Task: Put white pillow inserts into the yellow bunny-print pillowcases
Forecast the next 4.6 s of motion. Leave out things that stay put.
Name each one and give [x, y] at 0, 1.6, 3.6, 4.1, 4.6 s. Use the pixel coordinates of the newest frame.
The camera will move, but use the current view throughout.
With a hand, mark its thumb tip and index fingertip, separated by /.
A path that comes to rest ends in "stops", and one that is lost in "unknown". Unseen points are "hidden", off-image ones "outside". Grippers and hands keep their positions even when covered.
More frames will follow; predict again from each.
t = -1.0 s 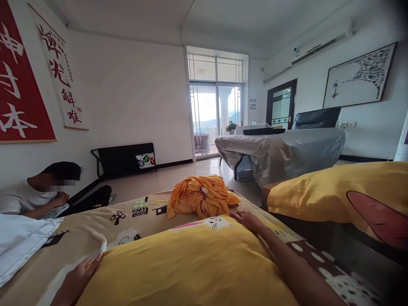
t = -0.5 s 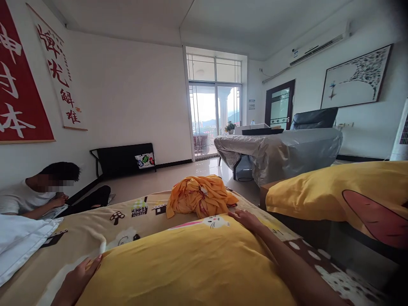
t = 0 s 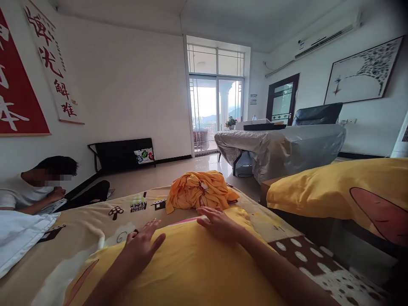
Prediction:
stuffed yellow bunny-print pillow: [185, 265] [181, 304] [186, 266] [188, 258] [188, 256]
right hand: [199, 220]/[198, 214] outside/[306, 302] [197, 224]/[196, 223] [223, 214]/[220, 216] [225, 211]/[225, 217]

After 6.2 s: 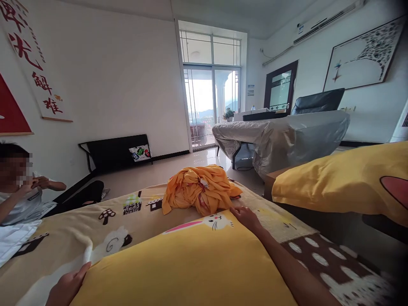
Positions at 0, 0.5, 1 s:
stuffed yellow bunny-print pillow: [185, 266] [180, 270] [186, 280]
left hand: [91, 263]/[91, 281] [76, 274]/[73, 296] [162, 239]/[167, 230]

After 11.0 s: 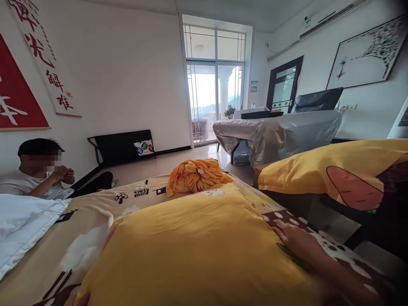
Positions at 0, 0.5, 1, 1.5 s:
stuffed yellow bunny-print pillow: [188, 251] [188, 233] [186, 238] [193, 241]
right hand: [272, 226]/[271, 226] [187, 198]/[188, 195] [219, 193]/[217, 196] [200, 244]/[191, 223]

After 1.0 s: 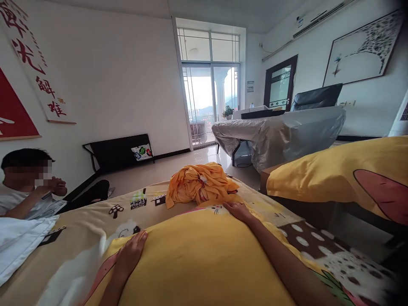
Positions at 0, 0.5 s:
stuffed yellow bunny-print pillow: [191, 262] [200, 276]
left hand: [141, 238]/[146, 233] [188, 238]/[188, 222]
right hand: [226, 203]/[224, 206] [211, 284]/[197, 250]

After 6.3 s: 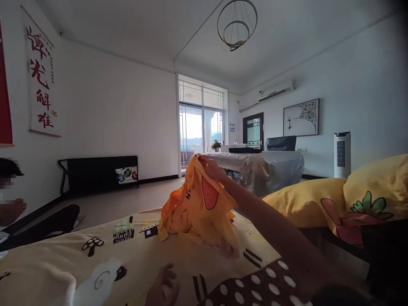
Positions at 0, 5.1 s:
empty yellow bunny-print pillowcase: [205, 202] [201, 292]
left hand: [177, 279]/[171, 262] [44, 265]/[42, 276]
right hand: [201, 163]/[193, 162] [235, 204]/[236, 206]

